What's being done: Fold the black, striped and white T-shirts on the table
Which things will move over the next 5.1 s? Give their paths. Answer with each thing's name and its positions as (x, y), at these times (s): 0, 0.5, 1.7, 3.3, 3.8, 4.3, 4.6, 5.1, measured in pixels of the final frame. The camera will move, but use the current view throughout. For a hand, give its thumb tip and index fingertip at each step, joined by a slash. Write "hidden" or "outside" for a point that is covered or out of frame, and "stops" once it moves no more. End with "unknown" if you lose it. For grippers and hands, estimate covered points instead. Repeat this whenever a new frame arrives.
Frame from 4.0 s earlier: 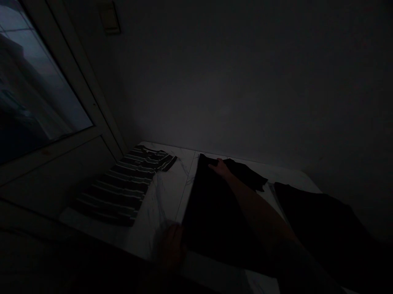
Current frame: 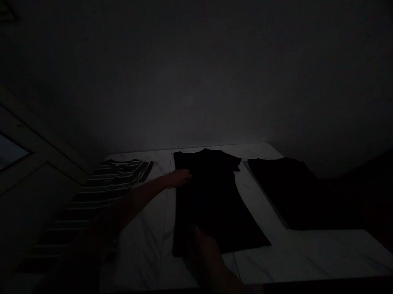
left hand: (185, 182)/(189, 183) (179, 212)/(183, 198) (176, 250)/(182, 249) (170, 260)/(175, 244) (176, 220)/(181, 208) (186, 189)/(184, 179) (186, 193)/(185, 182) (179, 245)/(185, 228)
right hand: (193, 243)/(187, 231) (196, 241)/(192, 227) (242, 244)/(229, 240) (286, 263)/(268, 243) (249, 222)/(237, 210) (216, 211)/(216, 193) (223, 219)/(224, 200) (199, 264)/(194, 251)

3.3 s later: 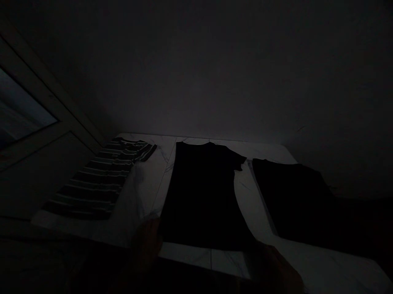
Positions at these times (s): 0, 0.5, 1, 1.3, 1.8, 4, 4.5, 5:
black short-sleeved T-shirt: (204, 194) (202, 194) (200, 195) (200, 195) (203, 197) (203, 190) (195, 196) (196, 197)
left hand: (154, 232)/(161, 220) (164, 200)/(171, 191) (181, 176)/(182, 166) (180, 179)/(182, 169) (163, 222)/(172, 209) (240, 160)/(237, 156) unknown
right hand: (263, 266)/(250, 243) (234, 218)/(225, 205) (205, 202)/(210, 185) (210, 210)/(216, 194) (177, 242)/(175, 230) unknown

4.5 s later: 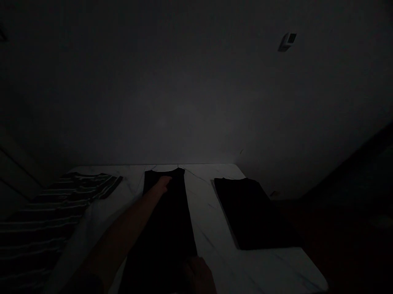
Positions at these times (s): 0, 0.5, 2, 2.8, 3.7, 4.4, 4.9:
black short-sleeved T-shirt: (166, 229) (167, 229) (168, 201) (166, 204) (165, 206) (166, 207) (167, 211)
right hand: (182, 270)/(179, 265) (175, 282)/(177, 273) (178, 169)/(181, 171) (178, 170)/(180, 171) (167, 176)/(166, 176) (162, 178)/(165, 177) (172, 174)/(174, 175)

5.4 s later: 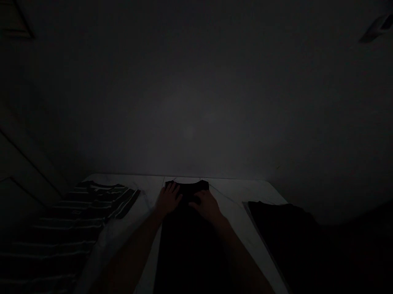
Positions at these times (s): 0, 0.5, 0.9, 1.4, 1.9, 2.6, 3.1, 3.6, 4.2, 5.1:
black short-sleeved T-shirt: (187, 237) (190, 233) (187, 237) (186, 237) (187, 239) (194, 250) (197, 263) (194, 256) (197, 265) (194, 262)
left hand: (181, 195)/(180, 186) (180, 194)/(180, 187) (181, 194)/(184, 192) (186, 199)/(186, 191) (186, 201)/(187, 190) (170, 248)/(173, 229) (173, 287)/(173, 257) outside/(175, 273) outside (177, 255)/(184, 234)
right hand: (192, 202)/(194, 196) (220, 212)/(222, 210) (184, 207)/(189, 203) (187, 215)/(183, 214) (187, 204)/(185, 196) (185, 211)/(189, 196) (177, 222)/(179, 205) (165, 198)/(166, 189) (163, 202)/(166, 189) (214, 264)/(210, 239)

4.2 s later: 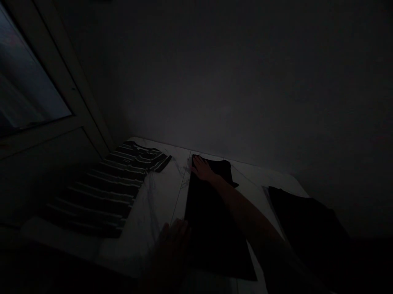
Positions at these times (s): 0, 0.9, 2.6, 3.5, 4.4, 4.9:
black short-sleeved T-shirt: (215, 216) (214, 213) (206, 204) (208, 203) (210, 212) (212, 213)
left hand: (190, 253)/(193, 230) (202, 205)/(208, 193) (217, 165)/(213, 163) unknown
right hand: (190, 168)/(193, 159) (230, 218)/(230, 202) (222, 188)/(222, 180) (220, 189)/(221, 183) (243, 210)/(238, 202) (246, 272)/(238, 256)

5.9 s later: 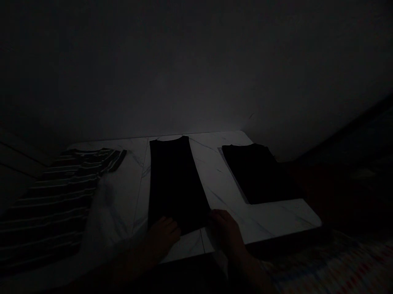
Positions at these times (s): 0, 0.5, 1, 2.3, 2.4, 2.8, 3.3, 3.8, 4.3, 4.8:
black short-sleeved T-shirt: (176, 185) (175, 185) (175, 185) (175, 188) (175, 189) (174, 189) (173, 181) (173, 176) stops
left hand: (175, 235)/(177, 237) (177, 238)/(184, 230) (182, 243)/(189, 234) (163, 217)/(163, 197) (163, 219)/(163, 198) (163, 217)/(164, 197) (182, 140)/(181, 139) (190, 139)/(185, 137) (190, 137)/(188, 135) (188, 138)/(191, 136)

